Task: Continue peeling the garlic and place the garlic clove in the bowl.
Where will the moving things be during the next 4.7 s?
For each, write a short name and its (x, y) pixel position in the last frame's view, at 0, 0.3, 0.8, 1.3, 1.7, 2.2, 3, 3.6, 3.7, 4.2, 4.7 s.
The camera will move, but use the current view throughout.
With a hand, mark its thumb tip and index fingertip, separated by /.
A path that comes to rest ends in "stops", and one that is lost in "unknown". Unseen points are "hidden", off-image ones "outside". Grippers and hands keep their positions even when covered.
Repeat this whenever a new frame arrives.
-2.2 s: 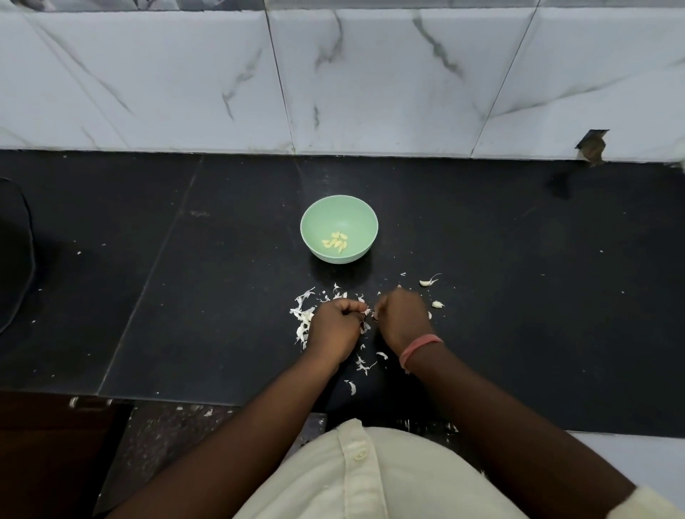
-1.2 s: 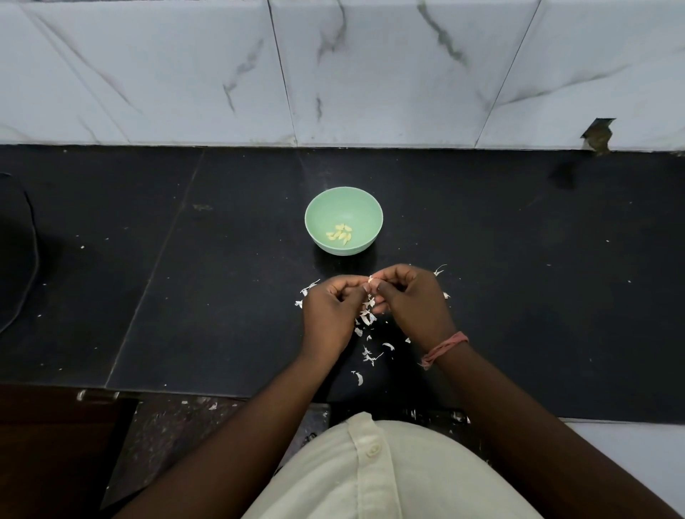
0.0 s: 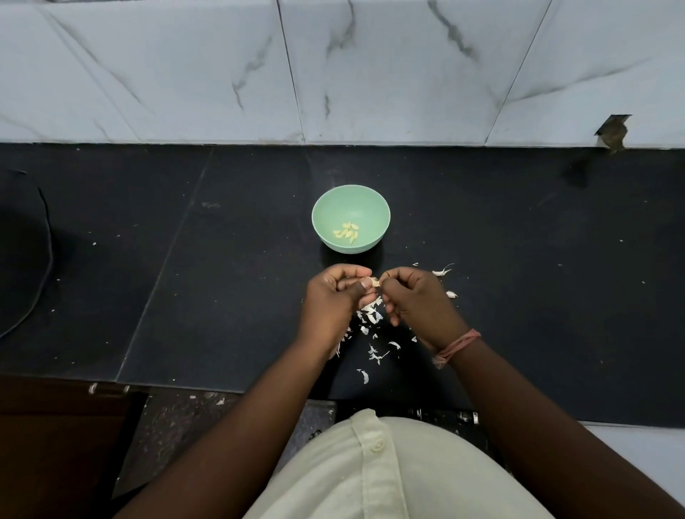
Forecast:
small garlic clove: (375, 281) (373, 287) (369, 289) (369, 290) (367, 293) (372, 285) (367, 285) (362, 285) (364, 282) (362, 286) (363, 295)
left hand: (368, 285)/(368, 277) (369, 289)/(368, 283) (365, 290)/(364, 283) (365, 292)/(365, 285) (362, 294)/(366, 285) (369, 288)/(373, 280) (359, 288)/(362, 282) (354, 286)/(359, 279) (357, 287)/(359, 279) (356, 284)/(366, 291) (358, 298)/(365, 295)
right hand: (383, 282)/(378, 289) (380, 286)/(379, 294) (382, 291)/(384, 290) (376, 293)/(371, 292) (375, 293)/(370, 298) (372, 288)/(373, 293) (379, 289)/(374, 292) (366, 288)/(364, 286) (370, 287)/(366, 285) (366, 289)/(360, 291) (368, 296)/(362, 299)

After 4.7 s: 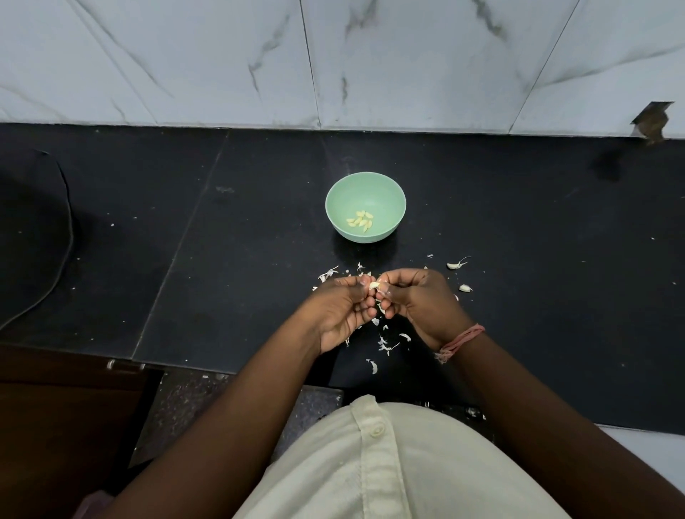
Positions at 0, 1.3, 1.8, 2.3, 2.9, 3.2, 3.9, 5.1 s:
small garlic clove: (375, 286) (365, 274) (366, 269) (374, 271) (371, 278) (372, 276) (376, 276) (354, 272)
left hand: (369, 289)/(376, 286) (362, 283)/(362, 271) (362, 278)/(362, 268) (367, 276)/(364, 267) (364, 276)/(361, 268) (369, 282)/(366, 266) (373, 280)/(371, 264) (350, 271)/(346, 259)
right hand: (380, 288)/(374, 290) (383, 278)/(391, 298) (391, 284)/(381, 277) (387, 274)/(382, 259) (380, 281)/(380, 282) (383, 279)/(387, 283) (380, 282)/(387, 284) (388, 288)/(374, 269)

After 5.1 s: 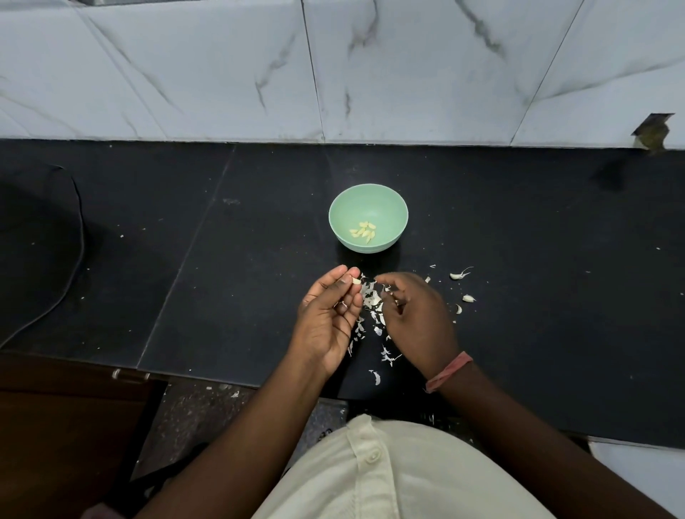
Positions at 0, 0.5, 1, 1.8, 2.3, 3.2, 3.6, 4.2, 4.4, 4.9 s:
small garlic clove: (356, 281) (359, 285) (372, 284) (371, 265) (362, 234) hidden hidden hidden hidden hidden
small garlic clove: (457, 276) (457, 276) (457, 276) (457, 276) (457, 276) (457, 276) (457, 276) (457, 276) (457, 276) (416, 298)
left hand: (352, 280)/(348, 269) (359, 280)/(348, 272) (365, 278)/(353, 275) (366, 268)/(349, 258) (364, 237)/(342, 231) (334, 257)/(363, 266) (338, 255)/(368, 268) (404, 278)/(412, 278) (416, 276)/(425, 274) (390, 286)/(398, 279)
right hand: (390, 298)/(376, 278) (381, 286)/(385, 266) (386, 278)/(391, 258) (397, 263)/(399, 258) (394, 265)/(395, 261) (372, 303)/(366, 301) (358, 293)/(359, 281) (480, 293)/(472, 290) (466, 277)/(458, 278) (413, 300)/(411, 305)

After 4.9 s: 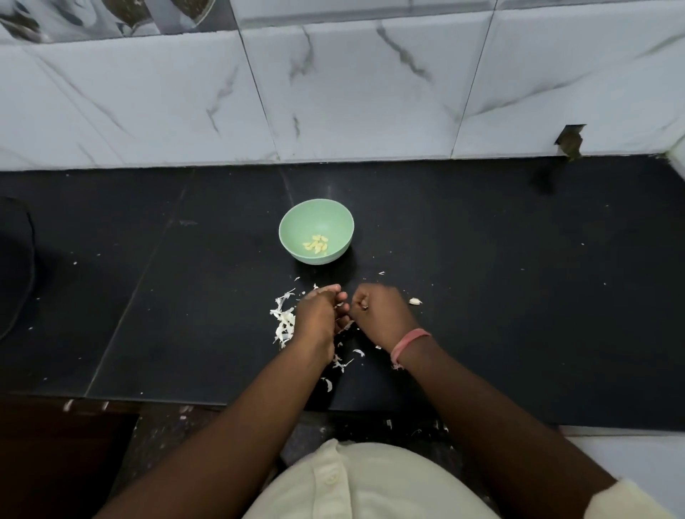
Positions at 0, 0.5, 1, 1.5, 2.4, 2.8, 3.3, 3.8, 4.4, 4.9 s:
small garlic clove: (363, 304) (347, 312) (342, 309) (342, 301) (330, 296) (329, 292) (329, 294) (332, 287) (327, 288) (321, 288)
left hand: (335, 294)/(342, 287) (319, 304)/(329, 296) (321, 304)/(330, 294) (333, 310)/(338, 305) (323, 303)/(328, 311) (324, 296)/(328, 305) (325, 294)/(331, 300) (321, 298)/(329, 298) (320, 298)/(325, 293) (316, 292)/(314, 308)
right hand: (358, 306)/(356, 311) (353, 312)/(348, 317) (357, 306)/(353, 310) (348, 306)/(341, 306) (339, 298)/(331, 301) (334, 293)/(327, 297) (333, 291)/(326, 296) (335, 292)/(331, 289) (335, 289)/(328, 289) (330, 289)/(321, 291)

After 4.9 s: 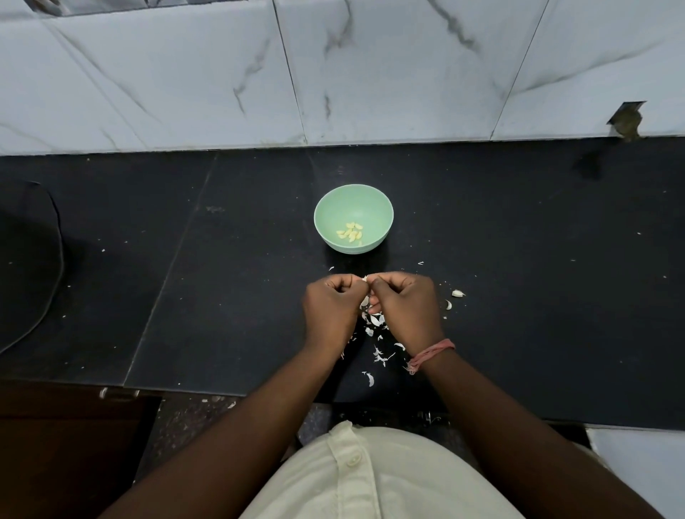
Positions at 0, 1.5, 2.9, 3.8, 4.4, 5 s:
small garlic clove: (365, 279) (366, 287) (367, 283) (373, 282) (369, 280) (360, 292)
left hand: (364, 284)/(360, 301) (362, 291)/(358, 300) (361, 286)/(365, 284) (373, 288)/(374, 282) (363, 287)/(369, 276) (362, 298)/(363, 288)
right hand: (377, 281)/(368, 283) (386, 281)/(383, 277) (375, 290)/(368, 287) (383, 285)/(377, 286) (387, 272)/(383, 273) (367, 294)/(361, 289)

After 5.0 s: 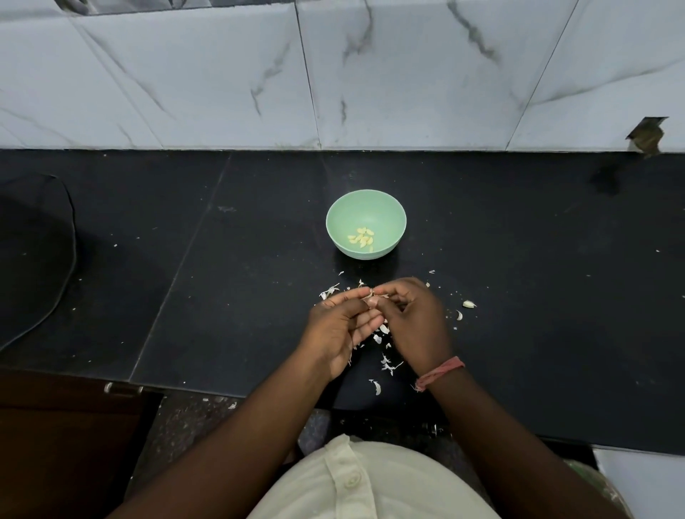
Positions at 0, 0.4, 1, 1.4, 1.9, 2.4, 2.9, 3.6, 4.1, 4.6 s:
small garlic clove: (370, 299) (362, 305) (360, 294) (362, 293) (362, 292) (369, 292) (367, 290) (364, 287) (366, 277) (375, 237)
left hand: (372, 305)/(373, 294) (360, 304)/(368, 295) (357, 294)/(354, 281) (359, 292)/(354, 272) (363, 291)/(353, 272) (365, 290)/(355, 275) (363, 288)/(342, 261) (359, 287)/(357, 272) (361, 271)/(352, 254) (342, 286)/(343, 264)
right hand: (377, 301)/(372, 296) (394, 298)/(383, 286) (381, 302)/(372, 270) (373, 298)/(374, 257) (376, 298)/(384, 269) (384, 292)/(394, 271) (374, 295)/(387, 264) (387, 288)/(397, 267) (374, 281)/(377, 241) (385, 238)/(380, 230)

